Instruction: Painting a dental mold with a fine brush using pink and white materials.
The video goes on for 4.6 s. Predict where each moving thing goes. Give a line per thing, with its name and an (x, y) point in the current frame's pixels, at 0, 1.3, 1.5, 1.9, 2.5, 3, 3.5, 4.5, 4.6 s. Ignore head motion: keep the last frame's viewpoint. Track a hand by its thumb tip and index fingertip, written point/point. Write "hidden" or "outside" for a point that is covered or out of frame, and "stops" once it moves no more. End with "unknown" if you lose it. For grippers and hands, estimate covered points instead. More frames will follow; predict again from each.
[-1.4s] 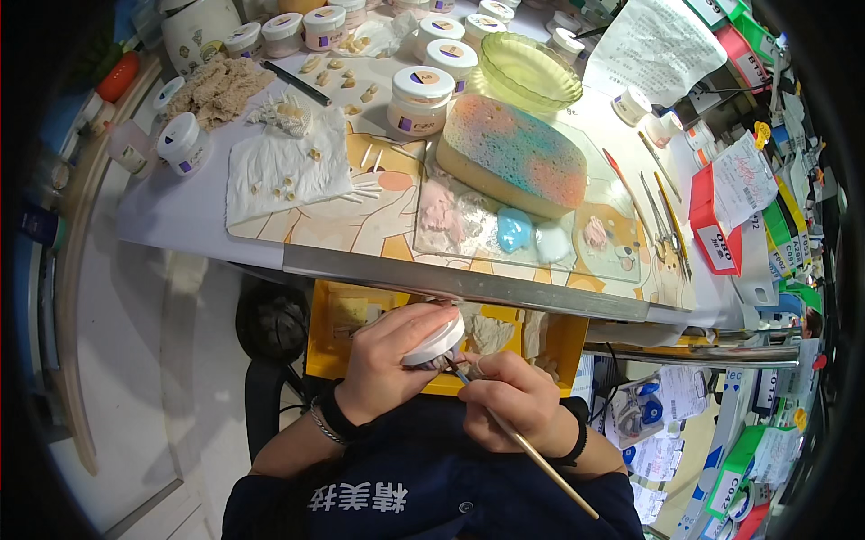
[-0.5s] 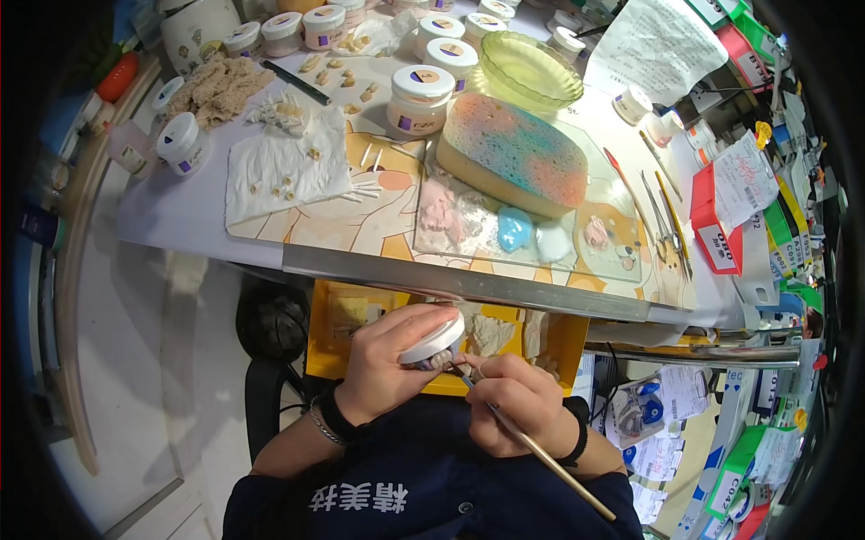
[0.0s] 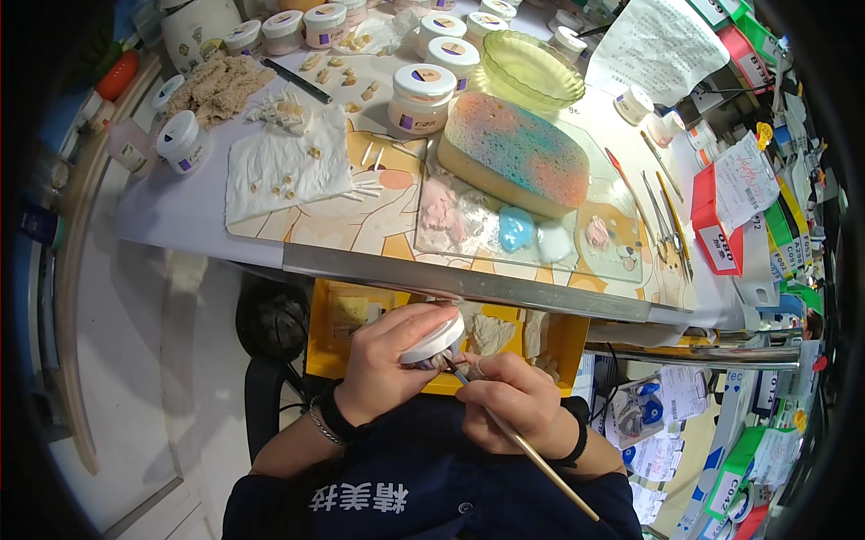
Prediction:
fine brush with long wooden handle: (519, 439) (518, 440) (522, 442) (518, 440) (526, 447) (522, 436) (571, 301) (533, 406) (527, 419)
right hand: (474, 399)/(463, 394) (467, 406)/(462, 396) (466, 405)/(461, 396) (466, 403)/(462, 395) (467, 405)/(462, 397) (475, 400)/(466, 386) (523, 256)/(522, 246) (499, 361)/(487, 335) (491, 377)/(481, 358)

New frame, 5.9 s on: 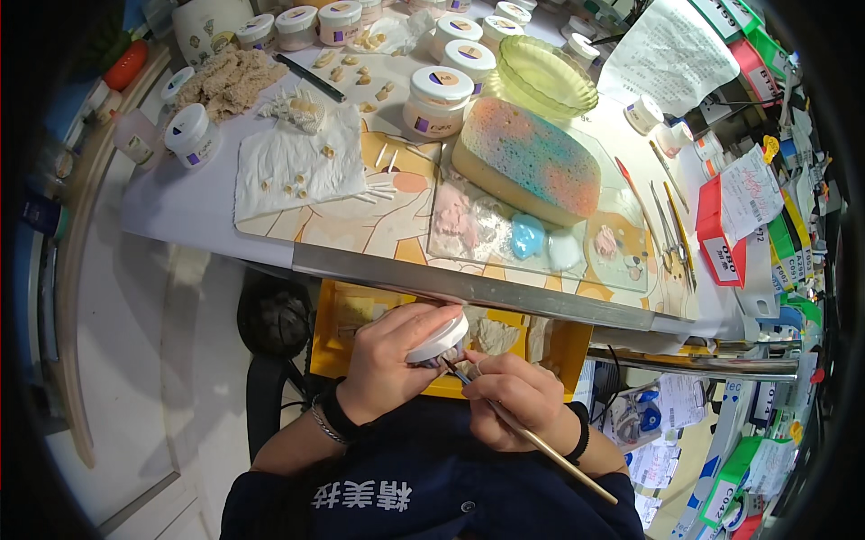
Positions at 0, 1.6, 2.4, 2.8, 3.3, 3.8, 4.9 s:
white dental mold with teeth: hidden hidden (435, 341) (438, 343) (445, 356) (463, 358) (465, 358)
fine brush with long wooden handle: (527, 431) (527, 430) (527, 432) (683, 157) (651, 306) (592, 321) (599, 353)
right hand: (473, 398)/(472, 391) (477, 395)/(475, 386) (481, 397)/(478, 387) (646, 134)/(621, 124) (630, 284)/(630, 274) (574, 307)/(569, 296) (576, 348)/(570, 331)

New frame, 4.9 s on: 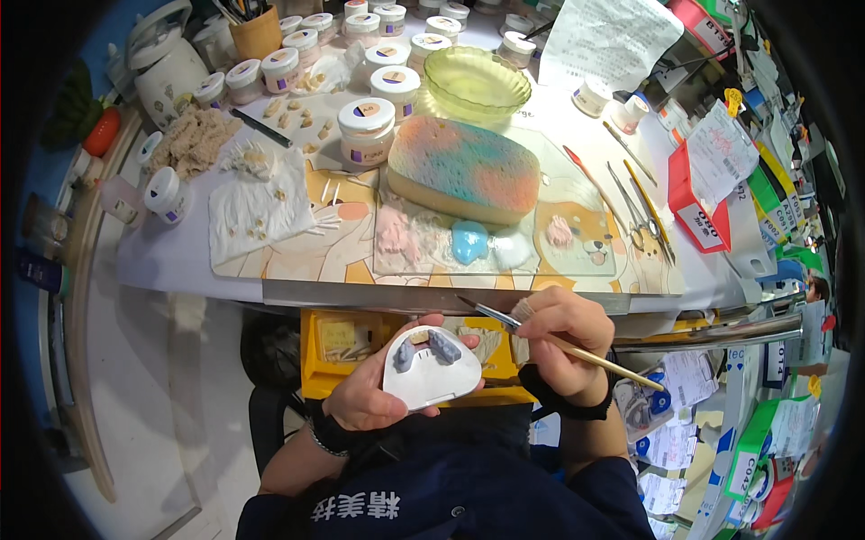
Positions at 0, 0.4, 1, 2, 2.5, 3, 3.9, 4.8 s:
fine brush with long wooden handle: (561, 344) (618, 113) (682, 195) (834, 326) (819, 326) (809, 366) (755, 479) hidden
left hand: (401, 415)/(440, 309) (385, 400)/(427, 313) (416, 354)/(455, 272) (450, 324)/(485, 243) (464, 307)/(496, 230) (352, 346)/(390, 273) (310, 295)/(356, 223) (316, 284)/(366, 208)
right hand: (536, 342)/(525, 326) (599, 114)/(587, 114) (667, 195)/(659, 182) (835, 320)/(831, 329) (824, 315)/(818, 321) (840, 330)/(833, 344) (750, 455)/(764, 447) (831, 304)/(829, 306)

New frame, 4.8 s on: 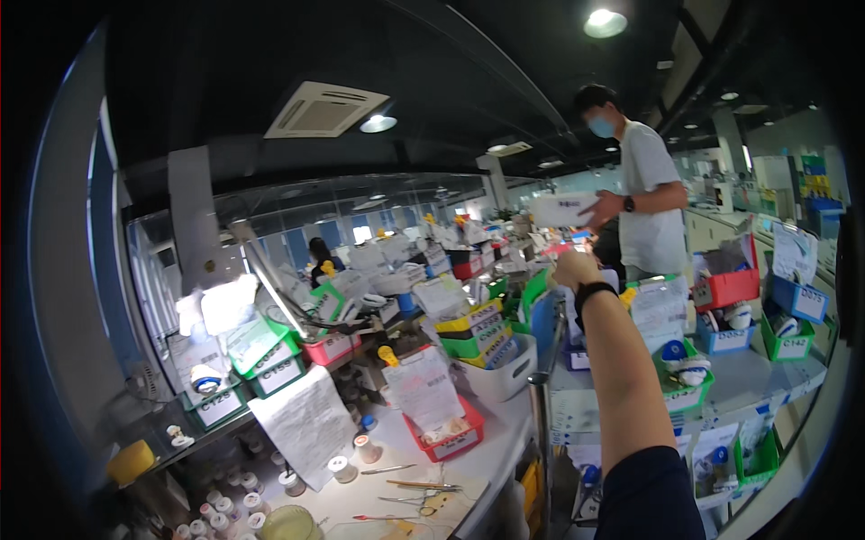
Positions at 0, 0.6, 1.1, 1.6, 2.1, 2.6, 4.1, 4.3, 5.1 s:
fine brush with long wooden handle: hidden hidden hidden hidden hidden hidden (507, 373) (512, 370) (608, 360)
metal shelf cart with bins: (679, 412) (679, 412) (679, 412) (679, 412) (679, 412) (679, 412) (679, 412) (679, 417) (730, 400)
right hand: (561, 270)/(565, 268) (557, 283)/(562, 281) (549, 284)/(555, 280) (548, 271)/(552, 270) (553, 221)/(559, 230) (833, 275)/(799, 250) (509, 385)/(508, 379) (513, 379)/(512, 374) (608, 372)/(607, 366)

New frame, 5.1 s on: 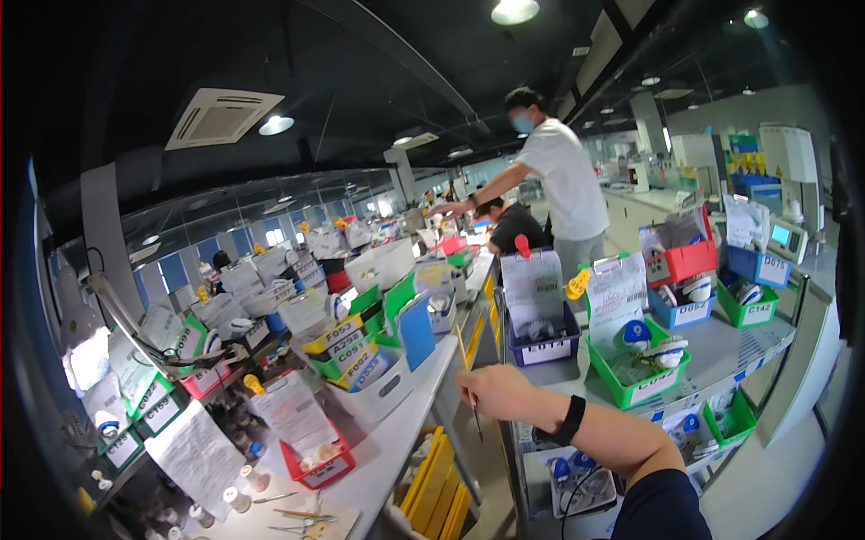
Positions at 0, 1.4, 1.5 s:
fine brush with long wooden handle: (469, 383) (616, 359) (616, 362)
metal shelf cart with bins: (642, 412) (704, 367) (703, 371)
left hand: outside (340, 479)/(370, 478) (317, 462)/(355, 452)
right hand: (469, 397)/(468, 390) (607, 369)/(611, 365) (608, 373)/(611, 369)

